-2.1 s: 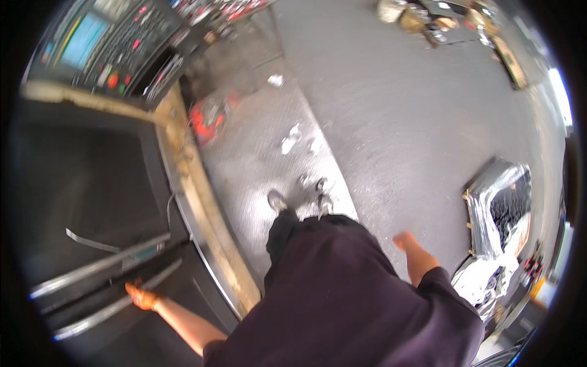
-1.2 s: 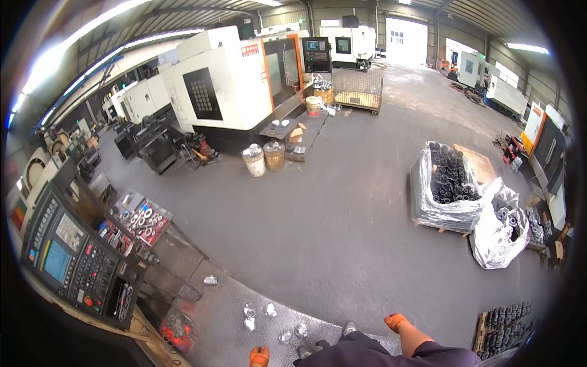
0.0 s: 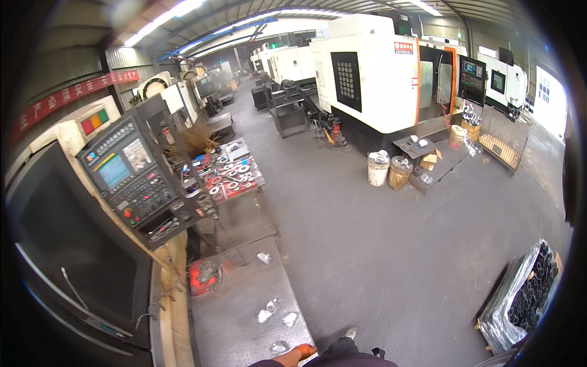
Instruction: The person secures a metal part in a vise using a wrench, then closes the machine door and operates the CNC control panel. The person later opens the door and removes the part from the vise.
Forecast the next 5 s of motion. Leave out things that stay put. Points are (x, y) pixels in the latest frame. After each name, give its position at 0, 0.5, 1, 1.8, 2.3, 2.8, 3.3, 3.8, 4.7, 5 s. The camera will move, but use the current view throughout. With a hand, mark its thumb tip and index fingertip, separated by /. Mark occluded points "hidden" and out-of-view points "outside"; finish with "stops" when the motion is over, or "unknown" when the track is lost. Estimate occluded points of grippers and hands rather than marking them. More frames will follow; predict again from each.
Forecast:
left hand: (317, 349)/(313, 348) (371, 263)/(366, 265) (348, 277)/(347, 274) (410, 182)/(404, 186) (399, 203)/(394, 205) (417, 181)/(415, 182) (429, 165)/(426, 167) (437, 159)/(433, 162) (443, 150)/(439, 153) (446, 146)/(442, 148)
right hand: (408, 348)/(409, 345) (431, 307)/(431, 305) (450, 272)/(449, 271) (454, 241)/(456, 242) (465, 240)/(466, 242) (471, 202)/(473, 207) (475, 219)/(476, 220) (477, 200)/(478, 203) (485, 190)/(486, 192) (493, 187)/(493, 187)

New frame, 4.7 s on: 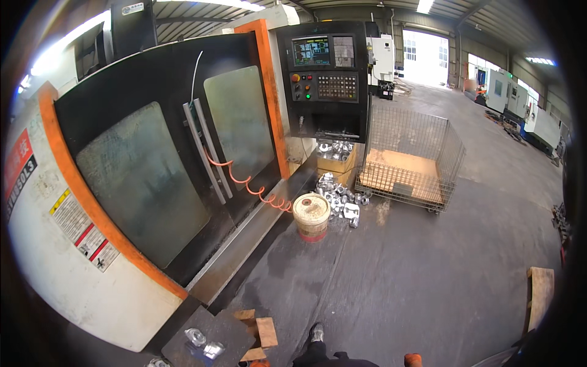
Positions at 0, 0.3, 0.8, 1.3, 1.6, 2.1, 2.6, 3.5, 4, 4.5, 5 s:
left hand: (271, 354)/(265, 352) (281, 319)/(275, 319) (284, 290)/(280, 291) (189, 172)/(182, 166) (192, 110)/(186, 104) (191, 103)/(181, 110) (184, 110)/(175, 116) stops
right hand: (406, 352)/(408, 355) (425, 346)/(426, 351) (431, 314)/(433, 319) (422, 301)/(426, 304) (417, 295)/(421, 297) (399, 249)/(402, 253) (382, 320)/(384, 319) (391, 294)/(392, 295) (392, 298)/(392, 299) (379, 295)/(381, 298) (380, 281)/(383, 286)

